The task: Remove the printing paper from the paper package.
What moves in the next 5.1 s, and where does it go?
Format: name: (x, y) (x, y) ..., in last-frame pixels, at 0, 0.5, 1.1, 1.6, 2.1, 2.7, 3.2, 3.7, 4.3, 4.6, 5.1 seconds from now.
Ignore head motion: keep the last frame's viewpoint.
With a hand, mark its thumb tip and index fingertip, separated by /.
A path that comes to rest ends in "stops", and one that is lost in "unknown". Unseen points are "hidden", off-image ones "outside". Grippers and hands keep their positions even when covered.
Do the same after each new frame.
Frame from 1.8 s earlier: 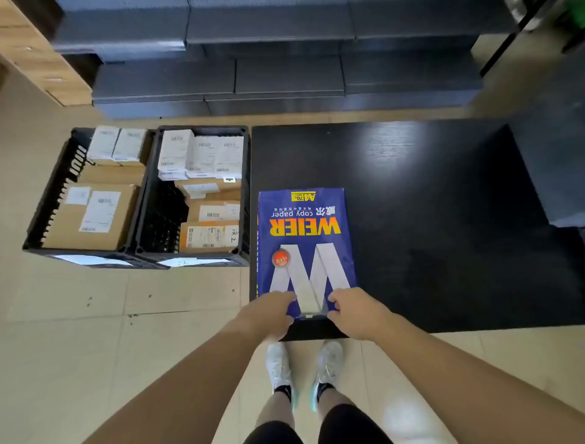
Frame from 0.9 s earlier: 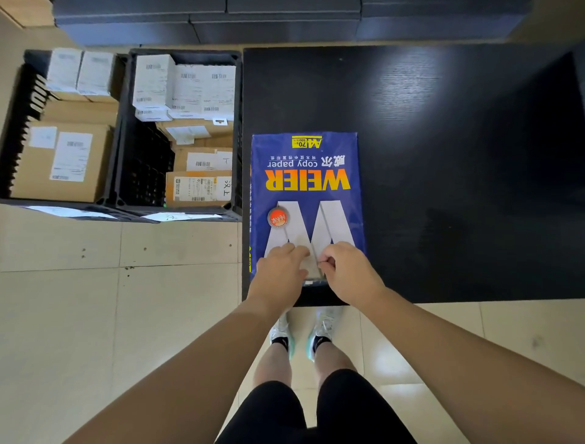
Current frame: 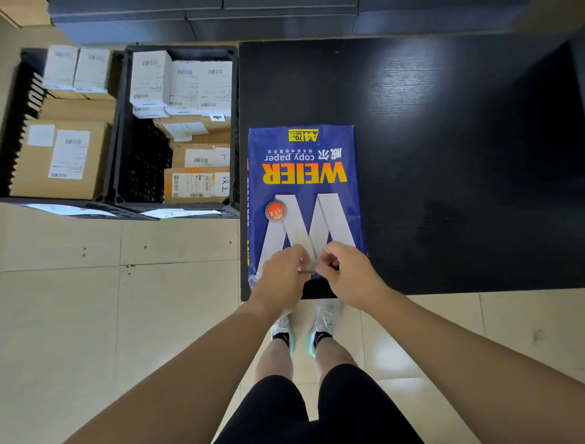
stack of white printing paper: hidden hidden hidden hidden hidden (332, 270) (331, 270) (325, 288) (317, 299) (314, 301) (314, 310)
left hand: (307, 270)/(306, 267) (300, 266)/(304, 270) (300, 277)/(303, 278) (297, 289)/(301, 282) (304, 268)/(304, 266) (301, 257)/(305, 263) (302, 259)/(306, 264) (304, 264)/(306, 268) (272, 302)/(243, 300) (279, 312)/(278, 322) (281, 314)/(280, 310)
right hand: (318, 267)/(320, 265) (324, 267)/(322, 263) (324, 285)/(326, 284) (331, 289)/(336, 289) (365, 274)/(361, 276) (363, 270)/(359, 280) (361, 268)/(357, 278) (365, 288)/(364, 295) (359, 297)/(355, 302) (354, 305)/(350, 306) (353, 303)/(352, 304)

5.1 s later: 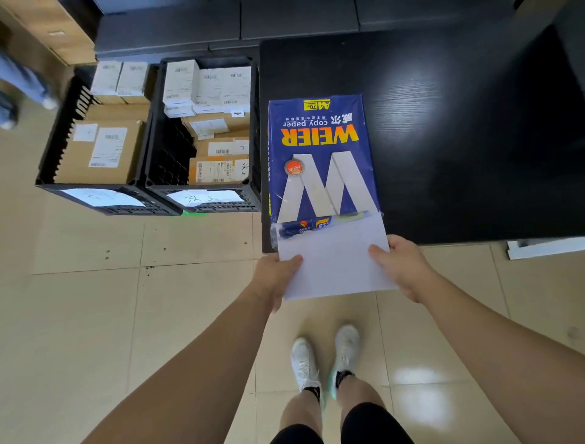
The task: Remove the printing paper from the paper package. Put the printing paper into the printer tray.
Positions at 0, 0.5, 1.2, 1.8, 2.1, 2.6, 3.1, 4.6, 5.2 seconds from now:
stack of white printing paper: (333, 256) (342, 288) (498, 348) outside outside hidden hidden outside outside
left hand: (301, 260)/(300, 261) (305, 314)/(305, 303) (411, 384)/(426, 365) outside outside unknown
right hand: (371, 246)/(370, 248) (389, 308)/(382, 300) (556, 425)/(549, 410) outside outside unknown

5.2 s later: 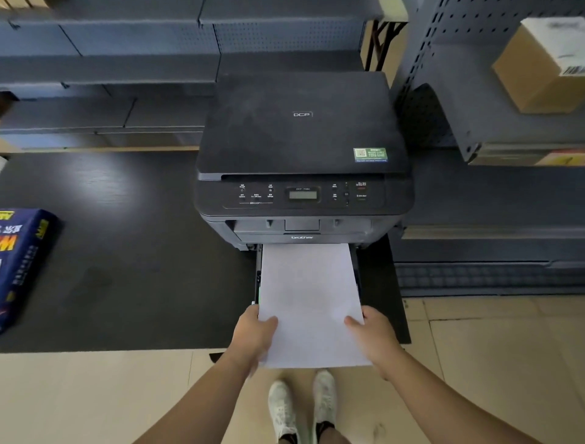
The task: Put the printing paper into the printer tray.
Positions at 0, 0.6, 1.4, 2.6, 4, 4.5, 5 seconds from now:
stack of white printing paper: (310, 300) (307, 292) stops
left hand: (271, 320)/(275, 315) (277, 298)/(270, 289) (275, 331)/(273, 290) (280, 345)/(266, 288) (277, 335)/(266, 301) (259, 310)/(253, 302) (258, 313)/(256, 311)
right hand: (350, 319)/(346, 314) (342, 296)/(345, 293) (345, 324)/(341, 307) (347, 343)/(349, 301) (347, 332)/(354, 306) (354, 307)/(360, 307) (357, 308)/(359, 317)

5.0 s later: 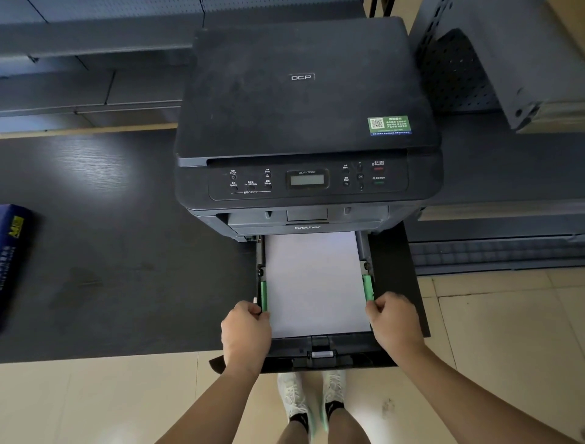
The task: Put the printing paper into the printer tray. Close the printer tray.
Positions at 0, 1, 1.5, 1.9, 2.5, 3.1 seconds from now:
stack of white printing paper: (315, 282) (313, 281) (315, 281) (315, 282) (316, 283) (313, 253)
black printer paper tray with green guides: (321, 348) (321, 348) (321, 348) (321, 348) (321, 349) (315, 285)
left hand: (261, 313)/(258, 310) (260, 314)/(264, 314) (260, 315)/(264, 315) (262, 312)/(264, 312) (247, 400)/(220, 362) (243, 301)/(237, 301)
right hand: (371, 302)/(373, 312) (368, 301)/(371, 308) (370, 302)/(372, 309) (368, 301)/(373, 308) (402, 384)/(407, 350) (385, 297)/(387, 295)

